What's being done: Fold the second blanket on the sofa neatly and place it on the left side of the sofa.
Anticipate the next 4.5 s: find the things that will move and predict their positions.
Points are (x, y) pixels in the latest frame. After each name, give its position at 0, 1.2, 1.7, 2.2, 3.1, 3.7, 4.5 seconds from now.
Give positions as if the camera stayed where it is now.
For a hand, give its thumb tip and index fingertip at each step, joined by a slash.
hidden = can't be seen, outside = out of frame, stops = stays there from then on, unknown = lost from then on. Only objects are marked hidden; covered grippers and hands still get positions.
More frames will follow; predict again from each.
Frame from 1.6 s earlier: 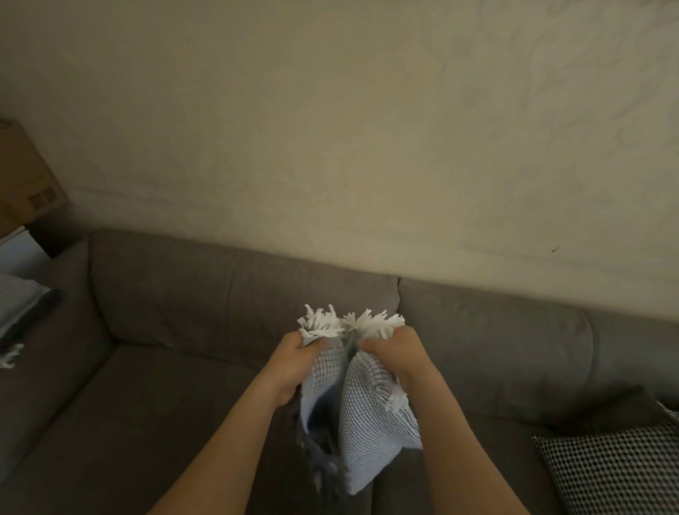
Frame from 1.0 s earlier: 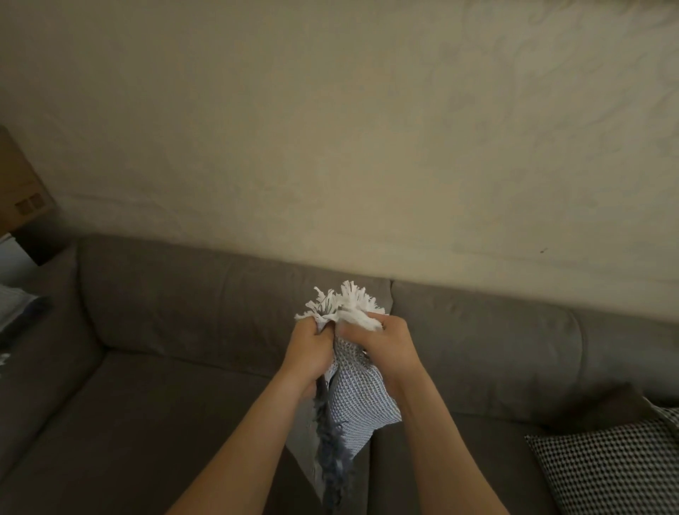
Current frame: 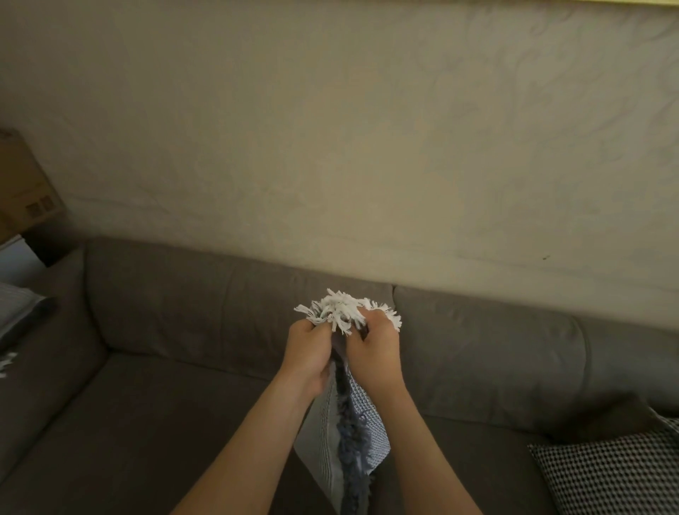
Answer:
gray and white fringed blanket: (345, 419) (331, 428) (321, 413) (340, 413) (315, 366) (320, 349) (317, 343)
left hand: (335, 333)/(349, 331) (317, 318)/(336, 313) (323, 315)/(340, 291) (352, 313)/(351, 289) (275, 258)/(278, 251) (290, 248)/(295, 226) (298, 242)/(306, 229)
right hand: (356, 328)/(349, 333) (315, 342)/(327, 339) (351, 331)/(336, 322) (354, 325)/(351, 304) (389, 385)/(381, 382) (376, 374)/(385, 325) (336, 385)/(353, 380)

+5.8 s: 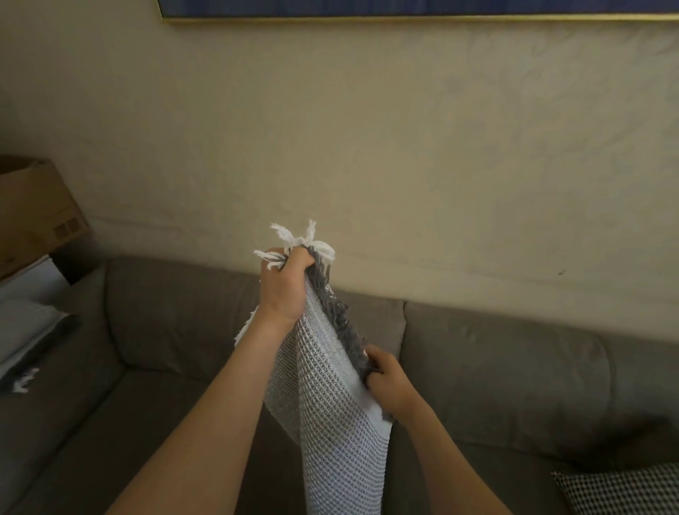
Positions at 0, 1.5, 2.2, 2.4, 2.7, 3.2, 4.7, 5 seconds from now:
gray and white fringed blanket: (329, 382) (308, 369) (310, 369) (311, 369) (319, 377) (325, 362) (390, 412) (377, 423)
left hand: (309, 253)/(306, 264) (275, 221)/(279, 254) (290, 217)/(298, 244) (291, 218)/(296, 249) (288, 229)/(291, 262) (270, 244)/(277, 272) (355, 351)/(361, 344) (335, 353)/(356, 340)
right hand: (373, 384)/(357, 376) (384, 388)/(382, 371) (348, 424)/(362, 415) (351, 415)/(367, 405) (380, 413)/(394, 402) (412, 387)/(418, 389) (378, 339)/(362, 328) (391, 355)/(390, 342)

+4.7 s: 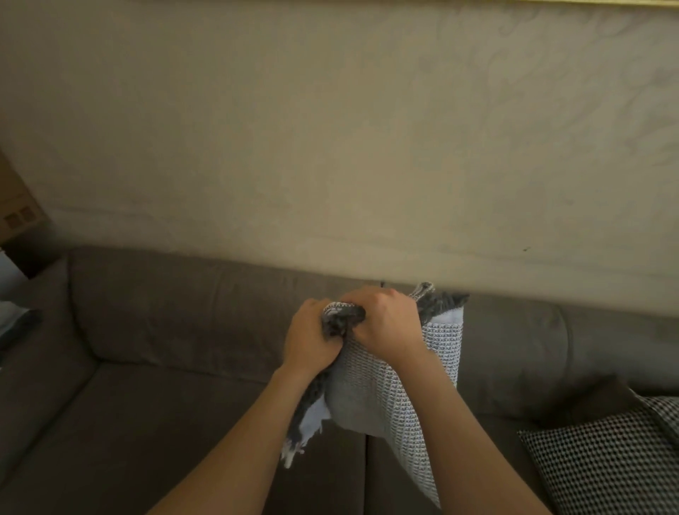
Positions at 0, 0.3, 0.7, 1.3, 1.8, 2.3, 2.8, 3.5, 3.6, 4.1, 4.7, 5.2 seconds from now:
gray and white fringed blanket: (369, 382) (357, 393) (318, 362) (342, 342) (343, 348) (343, 338) (337, 337) (332, 375) (332, 378) (332, 390) (340, 363) (314, 395)
left hand: (334, 328)/(340, 321) (315, 331)/(336, 317) (292, 318)/(294, 321) (296, 322)/(313, 295) (303, 332)/(344, 304) (304, 323)/(318, 302) (281, 321)/(283, 319) (297, 300)/(272, 326) (293, 311)/(271, 334) (316, 336)/(340, 301) (317, 323)/(315, 297) (301, 328)/(290, 303)
right hand: (356, 314)/(341, 304) (369, 329)/(368, 317) (400, 331)/(387, 315) (402, 298)/(388, 266) (403, 298)/(391, 266) (400, 287)/(392, 256) (411, 254)/(412, 247) (388, 290)/(399, 309) (383, 294)/(394, 313) (388, 303)/(398, 312) (371, 309)/(373, 318) (346, 355)/(360, 350)

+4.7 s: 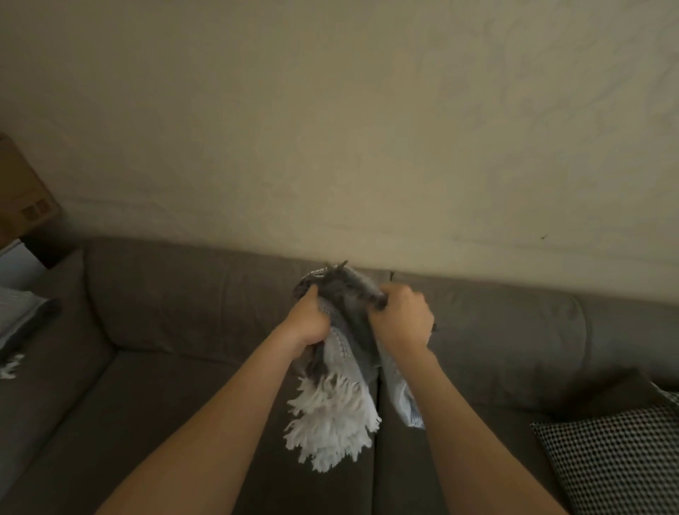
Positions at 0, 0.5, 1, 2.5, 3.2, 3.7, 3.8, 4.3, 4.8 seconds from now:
gray and white fringed blanket: (345, 356) (318, 387) (324, 392) (325, 377) (350, 341) (317, 350) (305, 366) (347, 355) (327, 358)
left hand: (322, 315)/(320, 289) (305, 321)/(295, 295) (310, 322)/(293, 315) (348, 312)/(339, 299) (335, 329)/(325, 300) (331, 310)/(325, 307) (327, 314)/(339, 300) (294, 335)/(286, 329) (282, 325)/(284, 320)
right hand: (376, 302)/(379, 311) (351, 348)/(365, 343) (321, 350)/(334, 329) (333, 330)/(344, 305) (399, 250)/(398, 245) (389, 294)/(396, 240) (333, 323)/(333, 263) (341, 326)/(356, 307) (364, 342)/(379, 324)

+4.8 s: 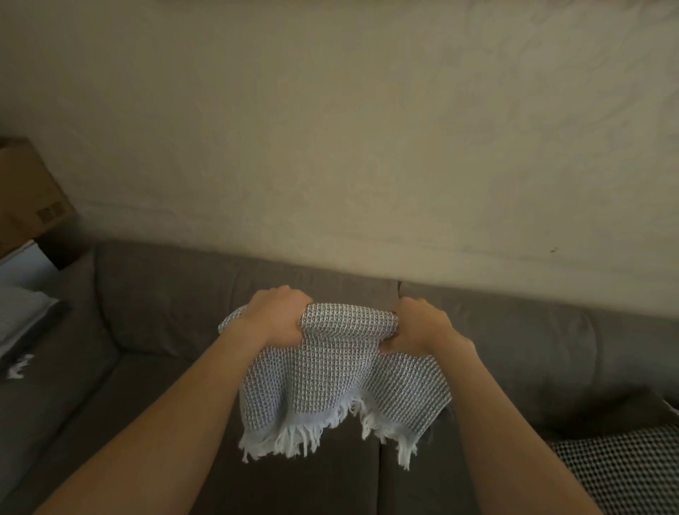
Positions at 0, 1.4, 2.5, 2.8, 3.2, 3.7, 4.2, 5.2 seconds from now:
gray and white fringed blanket: (339, 366) (344, 365) (351, 330) (345, 345) (336, 353) (346, 330) (350, 323) (369, 351)
left hand: (296, 332)/(298, 327) (329, 320)/(322, 329) (322, 311)/(340, 293) (328, 308)/(333, 305) (333, 299)/(336, 302) (344, 306)/(339, 299) (366, 338)/(343, 275) (343, 262)/(363, 285)
right hand: (377, 352)/(392, 333) (388, 321)/(380, 303) (411, 299)/(392, 278) (371, 312)/(373, 300) (319, 339)/(343, 327) (351, 303)/(364, 303) (362, 277)/(398, 282) (368, 272)/(382, 249)

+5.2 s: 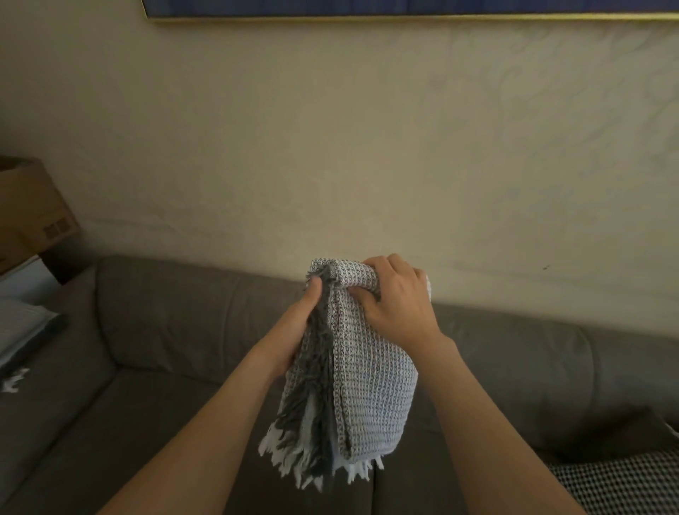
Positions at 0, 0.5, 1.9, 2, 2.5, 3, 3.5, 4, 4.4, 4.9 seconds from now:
gray and white fringed blanket: (350, 366) (360, 367) (329, 363) (305, 340) (174, 321) (155, 305) (137, 303) (33, 296) outside outside
left hand: (325, 278)/(347, 300) (331, 279)/(356, 301) (332, 331)/(323, 311) (296, 313)/(293, 299) (155, 307)/(174, 310) (136, 303)/(140, 291) (120, 305)/(126, 287) (5, 293)/(14, 283) outside outside
right hand: (350, 288)/(365, 266) (355, 295)/(368, 276) (347, 297)/(391, 259) (323, 310)/(382, 273) (185, 319)/(224, 305) (163, 305)/(205, 302) (148, 293)/(186, 290) (43, 283)/(65, 298) outside outside/(3, 330)

